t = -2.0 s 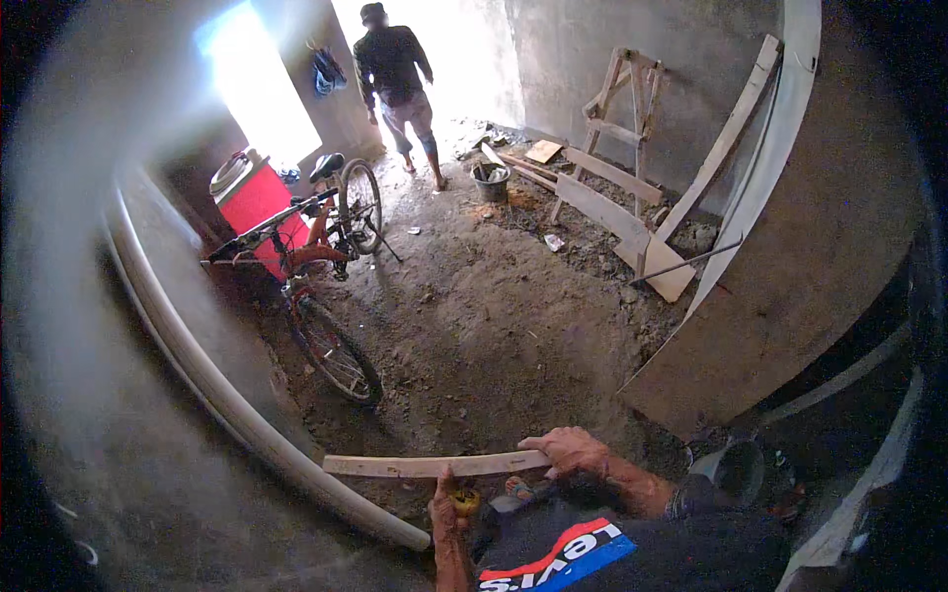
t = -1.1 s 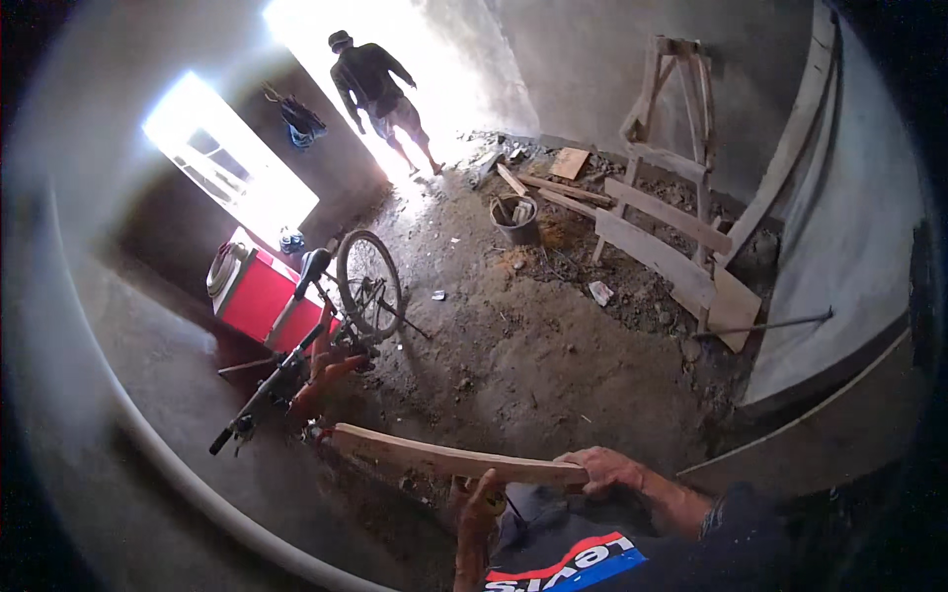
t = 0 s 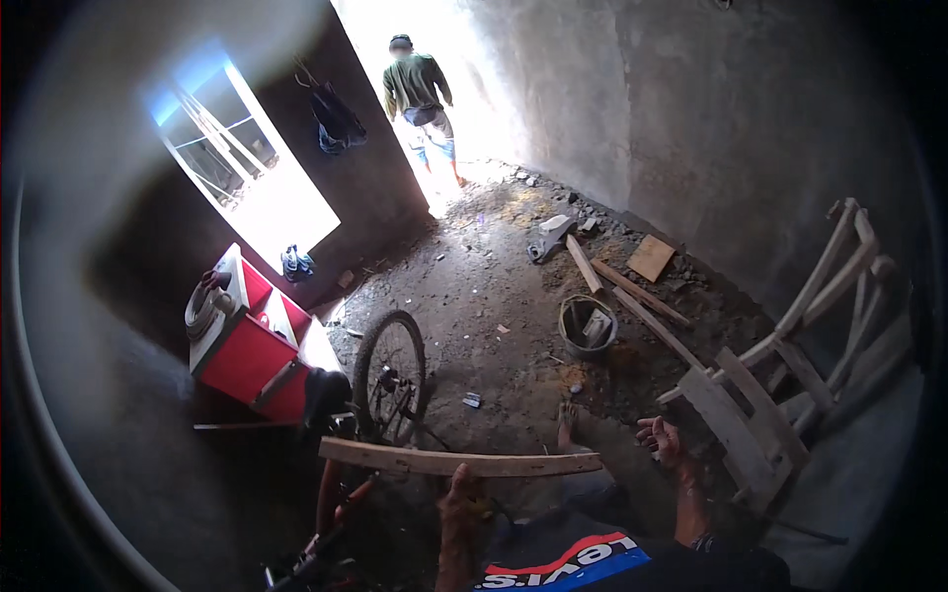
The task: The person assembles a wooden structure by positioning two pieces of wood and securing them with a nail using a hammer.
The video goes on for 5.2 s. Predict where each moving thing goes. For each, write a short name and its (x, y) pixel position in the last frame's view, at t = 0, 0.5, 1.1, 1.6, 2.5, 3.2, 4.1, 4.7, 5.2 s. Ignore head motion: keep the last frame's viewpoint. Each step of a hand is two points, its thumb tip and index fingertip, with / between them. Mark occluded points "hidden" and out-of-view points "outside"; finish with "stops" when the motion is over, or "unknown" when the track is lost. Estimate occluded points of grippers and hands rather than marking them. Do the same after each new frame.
short wooden beam: (462, 465) (424, 355) (423, 263) (404, 243) (418, 212) (431, 198) (435, 164) (449, 157) (455, 182)
yellow tape measure: (478, 508) (439, 383) (431, 281) (410, 258) (426, 223) (438, 204) (441, 165) (452, 155) hidden
left hand: (471, 474)/(467, 468) (428, 357)/(430, 361) (416, 264)/(423, 266) (396, 243)/(404, 247) (409, 210)/(417, 216) (423, 196)/(430, 203) (444, 164)/(426, 167) (447, 151)/(444, 163) (439, 176)/(447, 184)
right hand: (659, 417)/(641, 422) (570, 267)/(565, 282) (555, 228)/(556, 240) (529, 202)/(531, 211) (529, 181)/(531, 184) (509, 143)/(512, 146) (496, 130)/(499, 133) (484, 136)/(487, 137) (483, 163)/(483, 162)

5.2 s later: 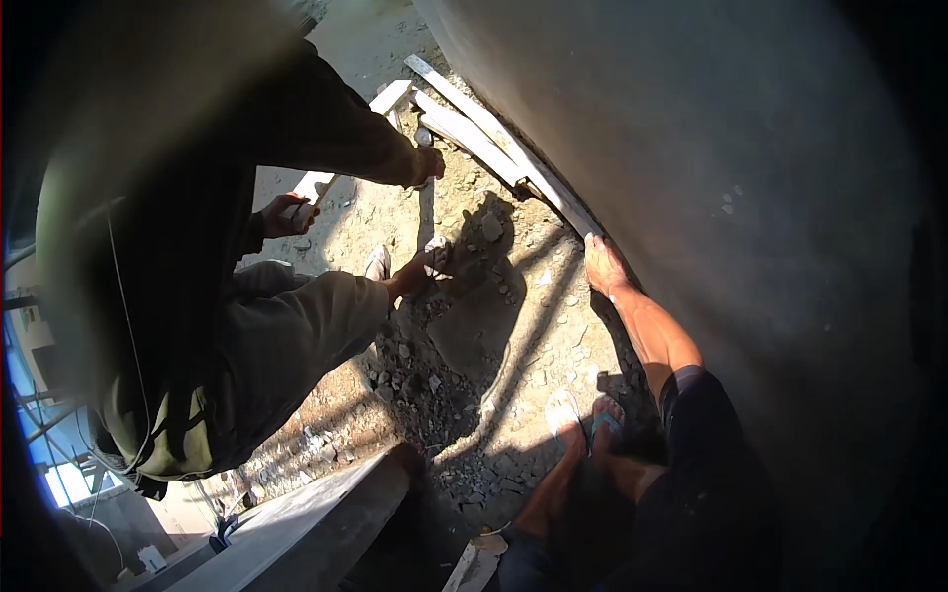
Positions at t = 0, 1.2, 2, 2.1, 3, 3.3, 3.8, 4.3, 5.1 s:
short wooden beam: (474, 567) (529, 573) outside outside hidden hidden hidden hidden hidden
long wooden beam: (507, 144) (559, 178) (745, 405) (786, 429) outside outside outside outside outside
left hand: (428, 584)/(451, 577) outside outside outside unknown
right hand: (589, 259)/(590, 241) (644, 329)/(656, 303) (799, 552)/(812, 523) unknown

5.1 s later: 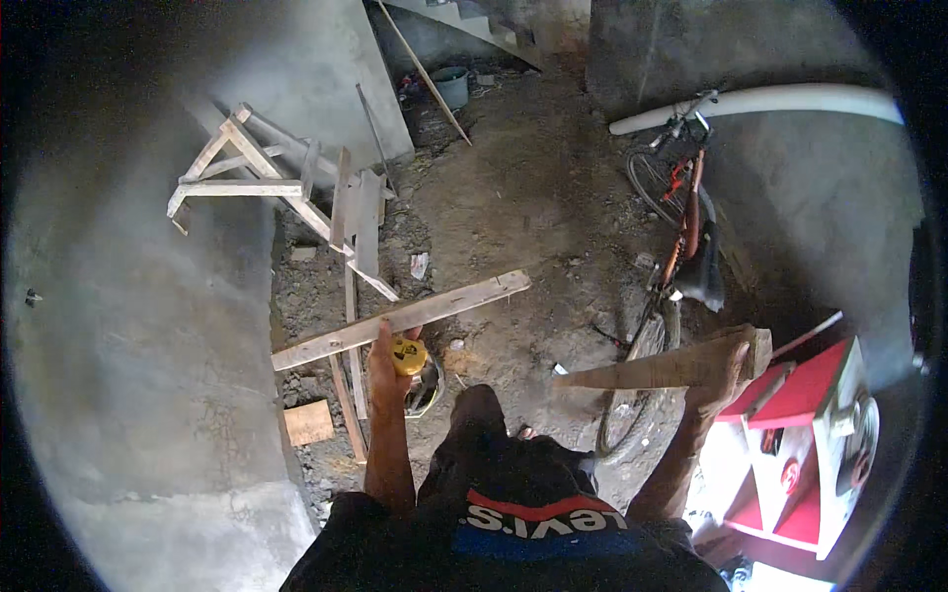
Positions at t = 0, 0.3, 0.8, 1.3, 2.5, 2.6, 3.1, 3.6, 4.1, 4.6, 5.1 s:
short wooden beam: (403, 318) (434, 254) (456, 162) (453, 108) (483, 25) (484, 27) (492, 10) (505, 2) outside outside outside
long wooden beam: (667, 369) (652, 262) (611, 178) (601, 146) (555, 38) (555, 39) (550, 29) (549, 1) outside outside outside
yellow tape measure: (409, 355) (430, 296) (452, 190) (450, 130) hidden hidden hidden hidden hidden hidden hidden
left hand: (381, 326)/(395, 318) (397, 262)/(417, 260) (433, 171)/(447, 168) (436, 118)/(440, 117) (478, 26)/(479, 20) (478, 28)/(479, 22) (492, 12)/(492, 7) outside outside outside outside
right hand: (738, 346)/(746, 328) (692, 235)/(700, 237) (635, 166)/(640, 150) (637, 133)/(635, 121) (571, 30)/(577, 24) (572, 32)/(579, 26) (569, 21)/(577, 18) outside outside outside outside

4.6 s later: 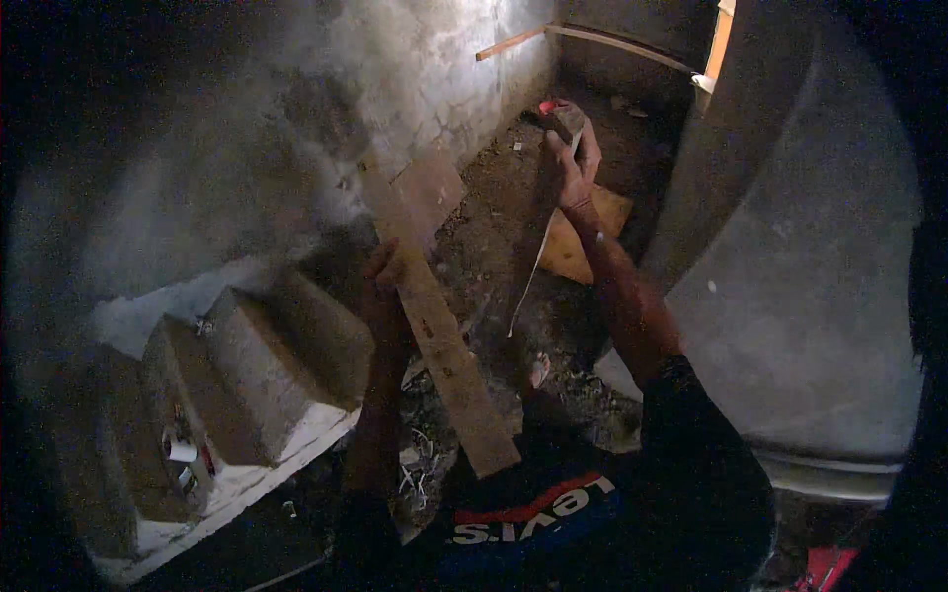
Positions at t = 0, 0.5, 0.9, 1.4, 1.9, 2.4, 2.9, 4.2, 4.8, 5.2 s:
short wooden beam: (437, 329) (459, 199) (481, 157) (500, 96) (515, 59) (532, 51) (544, 52) stops
long wooden beam: (533, 222) (543, 133) (559, 81) (555, 51) (561, 45) (577, 62) (576, 81) (576, 75) stops
left hand: (383, 264)/(393, 243) (443, 181)/(432, 160) (470, 145)/(459, 128) (483, 95)/(482, 83) (501, 62)/(505, 49) (520, 53)/(523, 43) (533, 55)/(538, 44) stops
right hand: (548, 135)/(564, 105) (538, 94)/(540, 83) (563, 48)/(562, 40) (565, 30)/(567, 23) (567, 25)/(569, 22) (588, 45)/(585, 48) (594, 68)/(591, 72) (587, 64)/(585, 66) (573, 65)/(587, 64) (574, 62)/(585, 65)

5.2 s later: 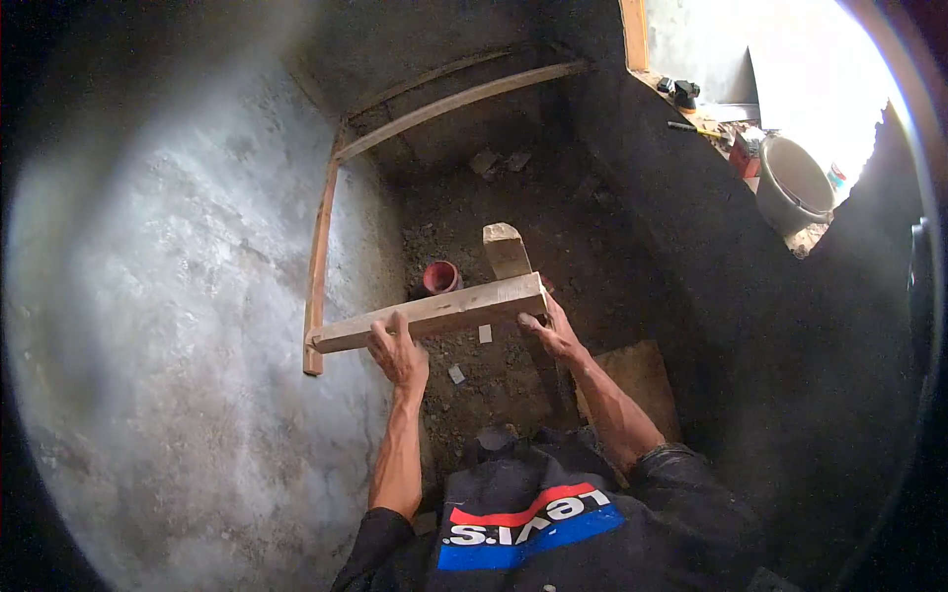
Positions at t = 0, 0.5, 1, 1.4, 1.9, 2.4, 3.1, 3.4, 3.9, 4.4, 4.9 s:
short wooden beam: (430, 315) (433, 318) (427, 317) (425, 317) (423, 319) (428, 316) (445, 332) (446, 337) (441, 347) (430, 350) (380, 323)
long wooden beam: (536, 336) (537, 341) (547, 320) (540, 332) (533, 330) (538, 317) (556, 345) (554, 352) (554, 346) (547, 326) (504, 255)
yellow tape measure: hidden hidden hidden hidden hidden hidden (423, 379) (423, 377) (413, 391) (409, 390) (366, 365)
left hand: (409, 341)/(397, 313) (411, 337)/(401, 303) (405, 336)/(391, 302) (404, 337)/(399, 298) (406, 337)/(405, 300) (415, 337)/(411, 298) (405, 352)/(366, 335) (390, 345)/(371, 356) (384, 352)/(400, 348) (375, 353)/(388, 350) (329, 335)/(343, 331)
right hand: (516, 319)/(526, 284) (519, 328)/(529, 289) (534, 309)/(537, 281) (524, 324)/(535, 274) (520, 328)/(535, 268) (529, 317)/(539, 276) (548, 350)/(562, 288) (545, 354)/(557, 295) (548, 359)/(559, 301) (539, 352)/(538, 313) (494, 252)/(493, 238)

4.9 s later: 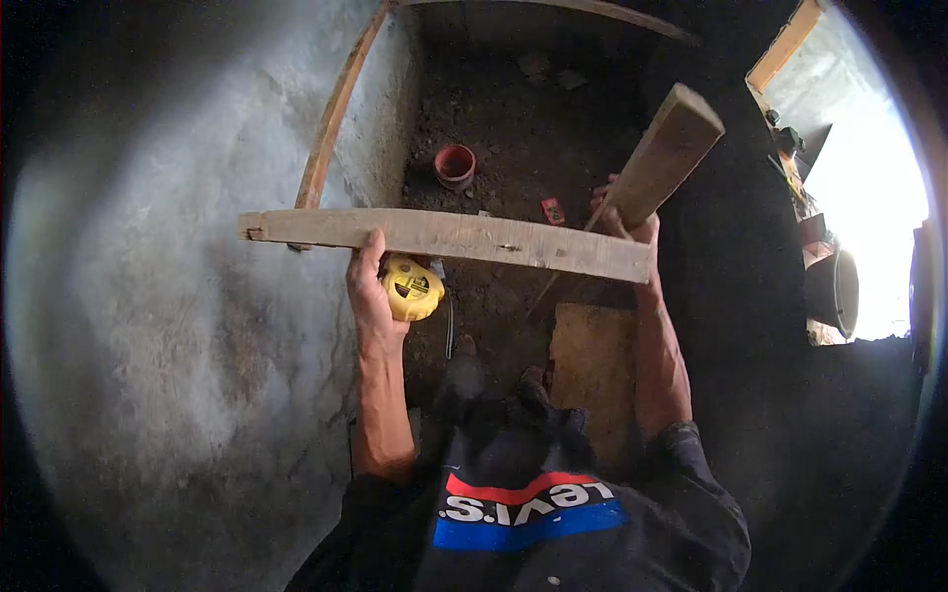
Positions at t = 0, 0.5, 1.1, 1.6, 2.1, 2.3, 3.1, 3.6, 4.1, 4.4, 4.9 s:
short wooden beam: (447, 237) (400, 204) (397, 257) (450, 325) (403, 289) (388, 262) (423, 242) (415, 257) (427, 245) (426, 269) (445, 279)
long wooden beam: (616, 212) (572, 131) (511, 158) (521, 181) (694, 316) (691, 372) (675, 398) (606, 305) (552, 248) (535, 228) (556, 175)
yellow tape measure: (412, 290) (370, 260) (385, 300) (379, 317) (375, 332) (368, 312) (391, 292) (395, 301) (386, 299) (400, 304) (432, 301)
left hand: (368, 235)/(384, 229) (317, 215)/(342, 207) (338, 275)/(355, 264) (381, 349)/(362, 340) (354, 304)/(344, 292) (334, 280)/(339, 275) (359, 252)/(368, 243) (363, 260)/(378, 252) (354, 277)/(363, 261) (377, 293)/(379, 273) (409, 286)/(416, 272)
right hand: (610, 205)/(607, 184) (570, 114)/(575, 91) (492, 181)/(499, 173) (505, 208)/(513, 194) (659, 306)/(673, 297) (676, 359)/(688, 358) (655, 382)/(668, 377) (576, 297)/(592, 286) (523, 251)/(529, 245) (523, 233)/(526, 226) (539, 235)/(538, 233)

